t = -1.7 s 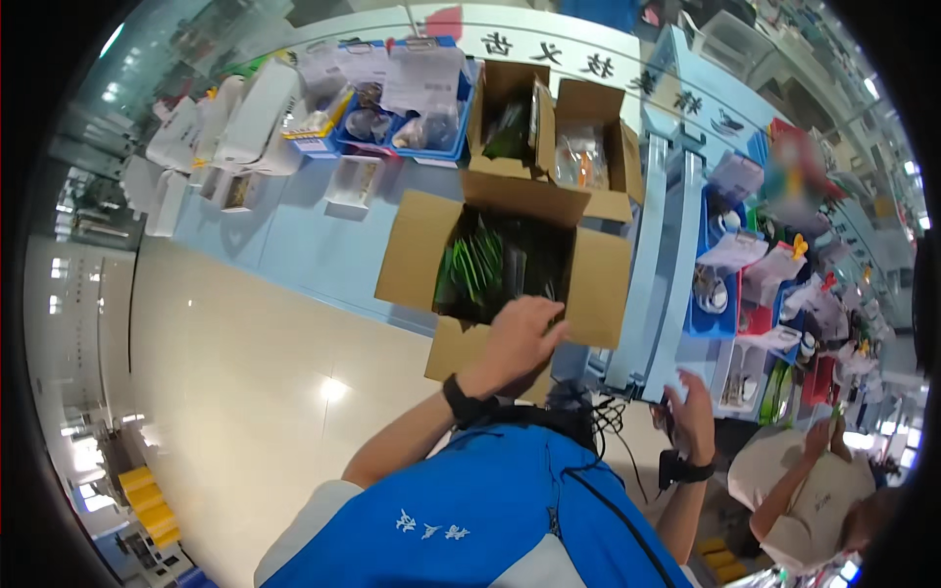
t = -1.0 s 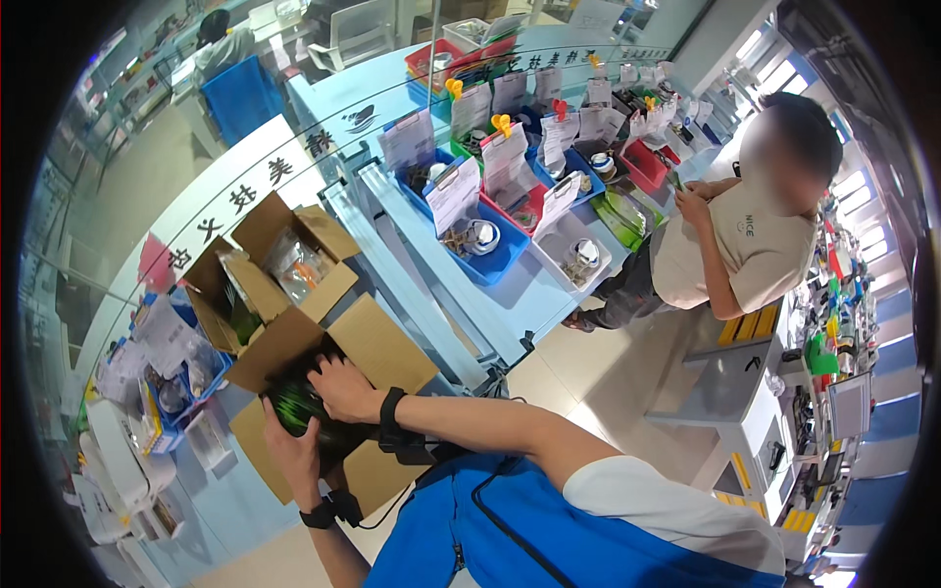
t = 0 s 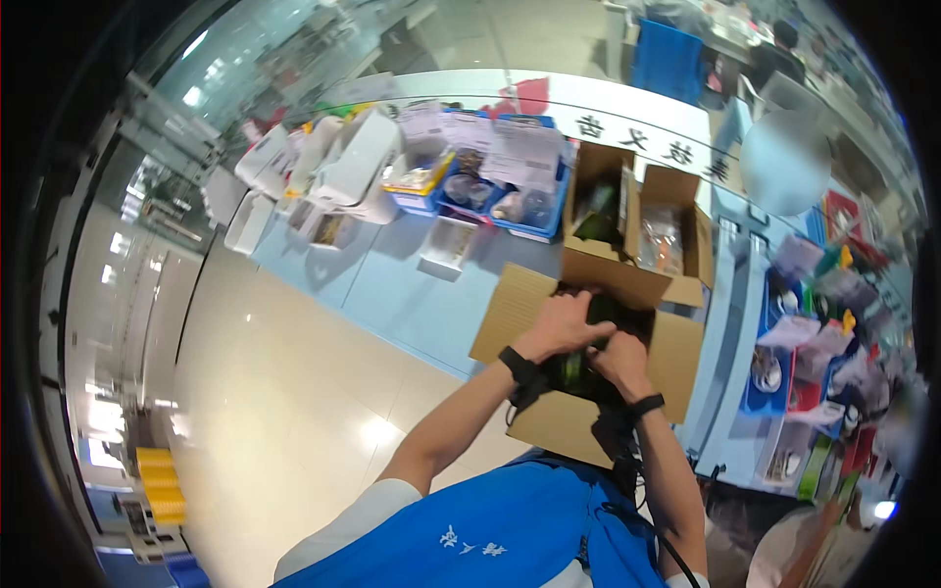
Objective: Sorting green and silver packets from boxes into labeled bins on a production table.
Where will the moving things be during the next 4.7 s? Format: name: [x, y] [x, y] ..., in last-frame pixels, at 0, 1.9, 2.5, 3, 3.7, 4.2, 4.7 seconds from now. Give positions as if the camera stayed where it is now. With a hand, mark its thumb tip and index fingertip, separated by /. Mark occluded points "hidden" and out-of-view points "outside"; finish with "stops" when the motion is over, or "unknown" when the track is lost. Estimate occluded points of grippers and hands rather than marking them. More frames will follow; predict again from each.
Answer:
left hand: [606, 324]/[593, 286] [565, 338]/[564, 296] [587, 359]/[549, 347] [563, 339]/[523, 335] [571, 361]/[546, 366] [581, 355]/[531, 330] [568, 363]/[557, 366]
right hand: [592, 351]/[609, 350] [592, 372]/[609, 347] [661, 426]/[654, 411] [685, 437]/[677, 422] [747, 455]/[747, 435] unknown

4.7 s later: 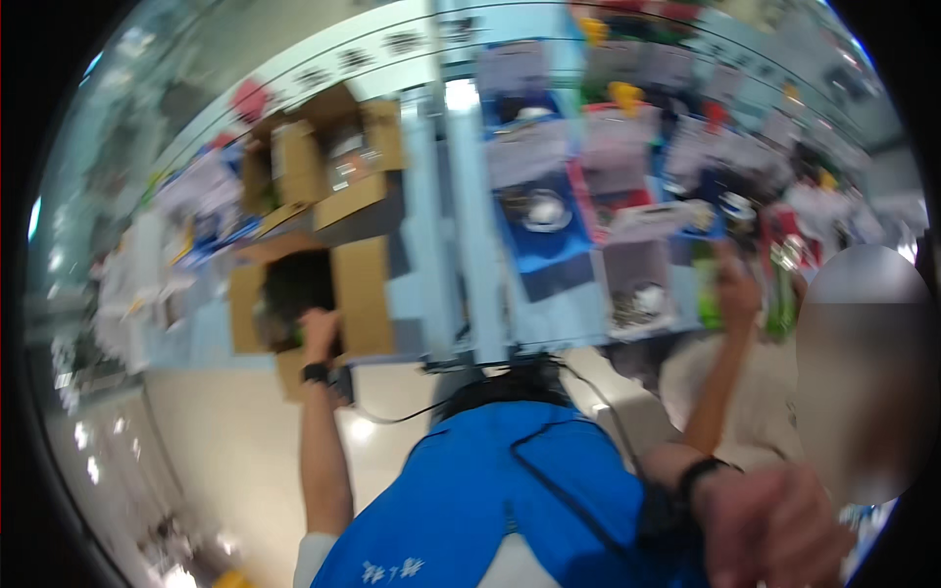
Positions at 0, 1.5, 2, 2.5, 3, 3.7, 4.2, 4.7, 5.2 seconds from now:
stack of green and silver packets: hidden [306, 313] [306, 302] [253, 298] [382, 374] [453, 431] [527, 463] [496, 451] [441, 431]
left hand: [332, 323]/[327, 331] [280, 305]/[265, 276] [292, 303]/[264, 266] [296, 297]/[278, 272] [255, 313]/[234, 278] [458, 457]/[474, 416] [529, 485]/[539, 448] [464, 472]/[498, 402] [440, 451]/[445, 419]
right hand: outside/[781, 574] [325, 309]/[340, 289] [330, 303]/[345, 263] [278, 329]/[275, 286] [365, 390]/[395, 355] [504, 435]/[517, 341] [576, 458]/[558, 387] [546, 453]/[553, 384] [504, 411]/[509, 340]

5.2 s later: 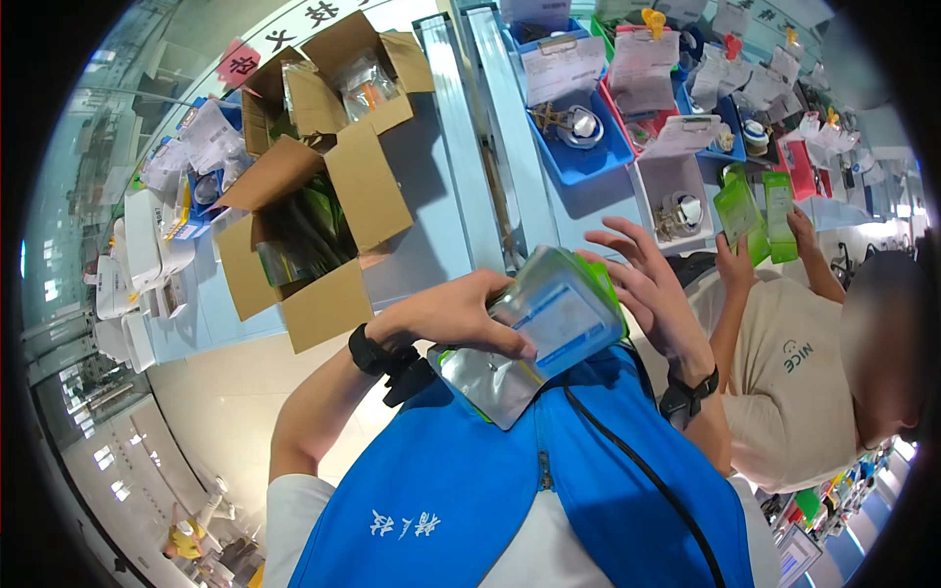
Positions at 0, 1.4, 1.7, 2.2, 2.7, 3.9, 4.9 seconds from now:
stack of green and silver packets: [529, 335] [461, 222] [448, 215] [462, 207] [457, 197] [417, 222] [443, 232]
left hand: [535, 356]/[529, 325] [428, 276]/[471, 220] [447, 264]/[468, 214] [454, 255]/[485, 202] [430, 240]/[466, 200] [397, 255]/[438, 210] [438, 214]/[465, 208]
right hand: [615, 294]/[601, 230] [525, 227]/[532, 199] [506, 241]/[526, 183] [484, 249]/[519, 153] [492, 228]/[533, 137] [477, 239]/[503, 191] [464, 252]/[490, 208]

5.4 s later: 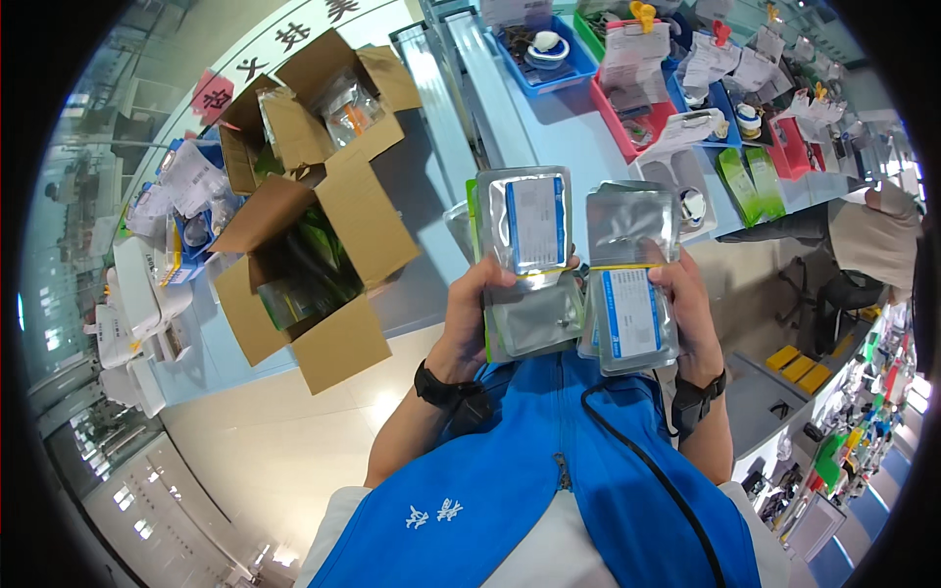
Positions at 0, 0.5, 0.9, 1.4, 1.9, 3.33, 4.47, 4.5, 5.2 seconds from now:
stack of green and silver packets: [537, 268] [711, 291] [724, 304] [675, 331] [658, 340] [673, 289] [630, 310] [625, 316] [652, 327]
left hand: [517, 277]/[558, 236] [689, 290]/[686, 287] [707, 291]/[699, 304] [681, 302]/[667, 325] [650, 303]/[643, 321] [680, 303]/[666, 275] [607, 309]/[610, 295] [609, 312]/[613, 300] [620, 303]/[622, 320]
right hand: [659, 271]/[643, 242] [745, 288]/[724, 264] [788, 305]/[772, 271] [732, 351]/[714, 308] [715, 368]/[703, 329] [755, 298]/[720, 264] [703, 316]/[687, 276] [694, 326]/[678, 285] [707, 333]/[685, 286]

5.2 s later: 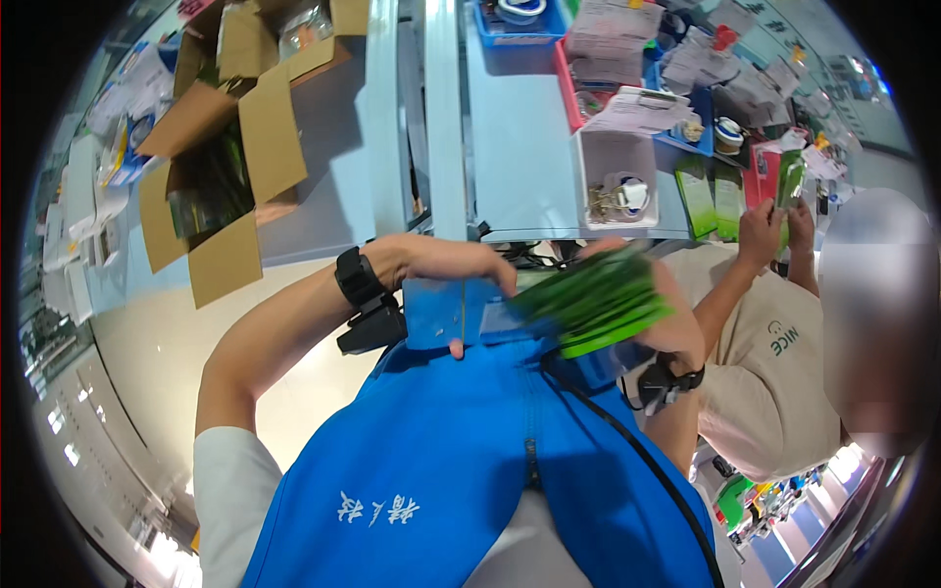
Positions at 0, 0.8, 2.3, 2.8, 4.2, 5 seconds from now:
stack of green and silver packets: [544, 306] [547, 274] [507, 201] [463, 213] [486, 233] [539, 226]
rubber-banded bundle of silver packets: hidden hidden hidden [607, 142] [574, 223] [585, 248]
left hand: [515, 271]/[518, 291] [558, 288]/[567, 263] [517, 246]/[561, 176] [471, 242]/[513, 230] [479, 262]/[495, 235] [568, 258]/[556, 201]
right hand: [606, 329]/[592, 270] [564, 281]/[561, 244] [584, 280]/[597, 192] [666, 208]/[655, 177] [599, 241]/[586, 230] [600, 259]/[583, 243]

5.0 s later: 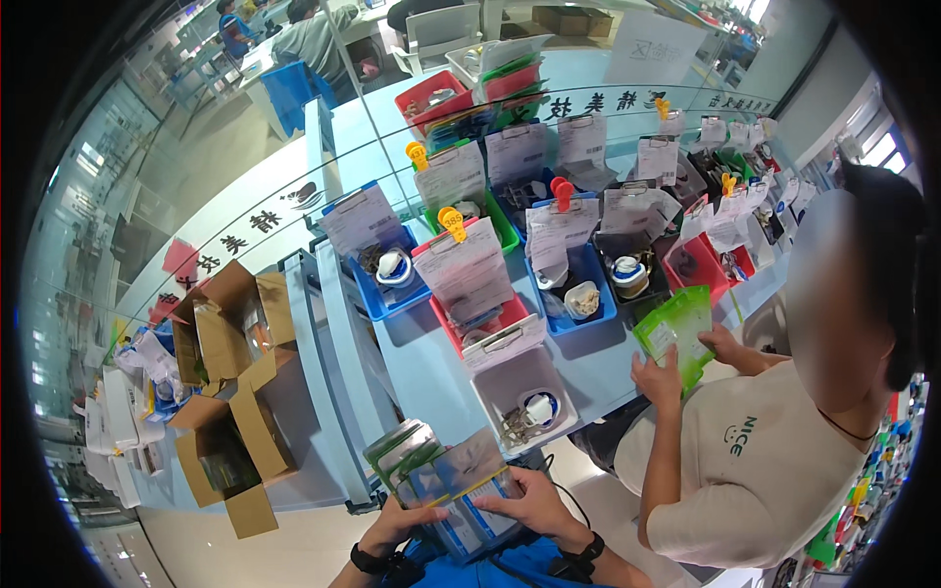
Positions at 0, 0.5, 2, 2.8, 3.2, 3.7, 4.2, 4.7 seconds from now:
stack of green and silver packets: [429, 492] [447, 483] [432, 508] [469, 508] [488, 504] [532, 567] outside [753, 564]
rubber-banded bundle of silver packets: [478, 492] [488, 488] [522, 493] [541, 523] [627, 510] outside outside [748, 581]
left hand: [450, 513]/[448, 463] [462, 511]/[465, 479] [445, 538]/[463, 505] [494, 551]/[497, 502] [488, 532]/[508, 503] outside/[545, 566] outside [750, 583]/[756, 568]
right hand: [485, 502]/[483, 485] [494, 503]/[490, 475] [535, 518]/[534, 473] [552, 536]/[544, 502] [645, 509]/[632, 492] outside outside [748, 586]/[748, 575]

